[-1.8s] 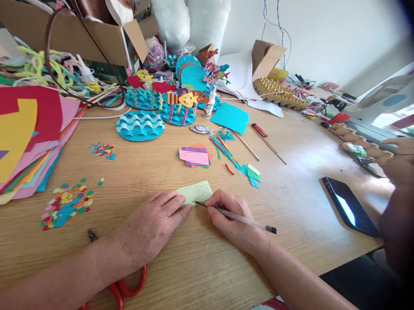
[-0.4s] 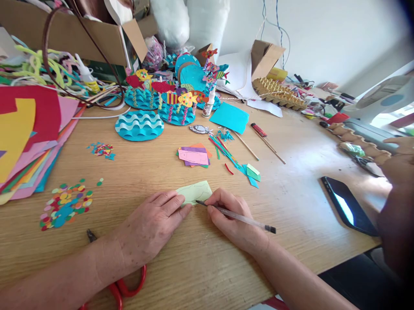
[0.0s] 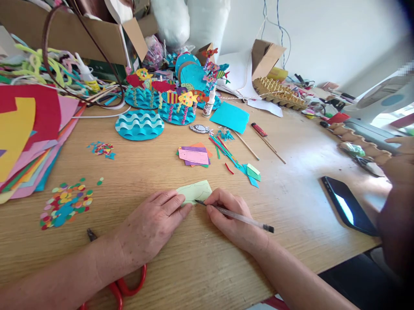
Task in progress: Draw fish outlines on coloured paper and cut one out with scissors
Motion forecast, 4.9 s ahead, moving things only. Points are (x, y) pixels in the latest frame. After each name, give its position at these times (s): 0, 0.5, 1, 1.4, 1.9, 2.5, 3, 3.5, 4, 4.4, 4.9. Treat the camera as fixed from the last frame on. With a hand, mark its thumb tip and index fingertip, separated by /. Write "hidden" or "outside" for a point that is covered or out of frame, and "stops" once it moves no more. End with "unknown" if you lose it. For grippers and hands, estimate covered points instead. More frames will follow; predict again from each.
clear pen with black ends: (234, 215) (238, 215) (236, 215) (239, 216) (241, 197) (230, 205) (226, 207) (225, 207) (225, 207) (227, 206) (229, 206)
left hand: (181, 214)/(190, 208) (181, 214)/(190, 207) (181, 214)/(191, 207) (180, 214)/(192, 207) (176, 212)/(190, 208) (175, 216)/(191, 207) stops
right hand: (210, 207)/(208, 210) (213, 207)/(211, 210) (212, 208)/(210, 210) (214, 208)/(213, 211) (212, 194)/(213, 195) (207, 197)/(203, 197) (204, 198)/(201, 198) (204, 198)/(201, 198) (206, 197)/(201, 197) (208, 197)/(203, 196) (209, 197)/(204, 196)

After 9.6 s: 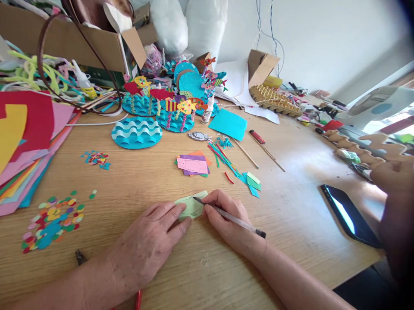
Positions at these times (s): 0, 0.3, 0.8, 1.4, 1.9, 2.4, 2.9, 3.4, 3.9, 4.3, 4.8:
clear pen with black ends: (229, 216) (228, 216) (229, 216) (229, 216) (230, 217) (229, 216) (235, 215) (226, 220) (219, 224) (218, 224) (222, 225)
left hand: (171, 231)/(190, 221) (171, 233)/(190, 221) (171, 231)/(190, 221) (169, 231)/(191, 220) (170, 231)/(190, 220) (169, 232)/(190, 220) (170, 229)/(190, 222) (172, 226)/(185, 228) unknown
right hand: (207, 207)/(203, 207) (206, 206)/(203, 206) (207, 207)/(204, 206) (209, 207)/(205, 206) (209, 208)/(205, 207) (209, 208)/(205, 207) (211, 206)/(208, 206) (203, 211)/(199, 211) (198, 214)/(195, 215) (198, 214)/(194, 215) (202, 216)/(197, 217)

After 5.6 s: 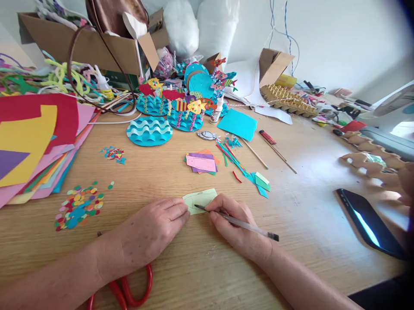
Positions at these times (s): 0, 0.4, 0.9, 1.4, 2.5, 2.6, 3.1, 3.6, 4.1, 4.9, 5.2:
clear pen with black ends: (236, 221) (228, 218) (230, 219) (233, 222) (233, 221) (233, 221) (233, 222) (234, 220) (230, 221) stops
right hand: (213, 213)/(209, 215) (207, 209)/(203, 209) (209, 209)/(207, 211) (213, 215)/(208, 218) (212, 214)/(208, 217) (213, 215)/(208, 217) (212, 215)/(209, 218) (212, 214)/(208, 217) (209, 212)/(204, 212) stops

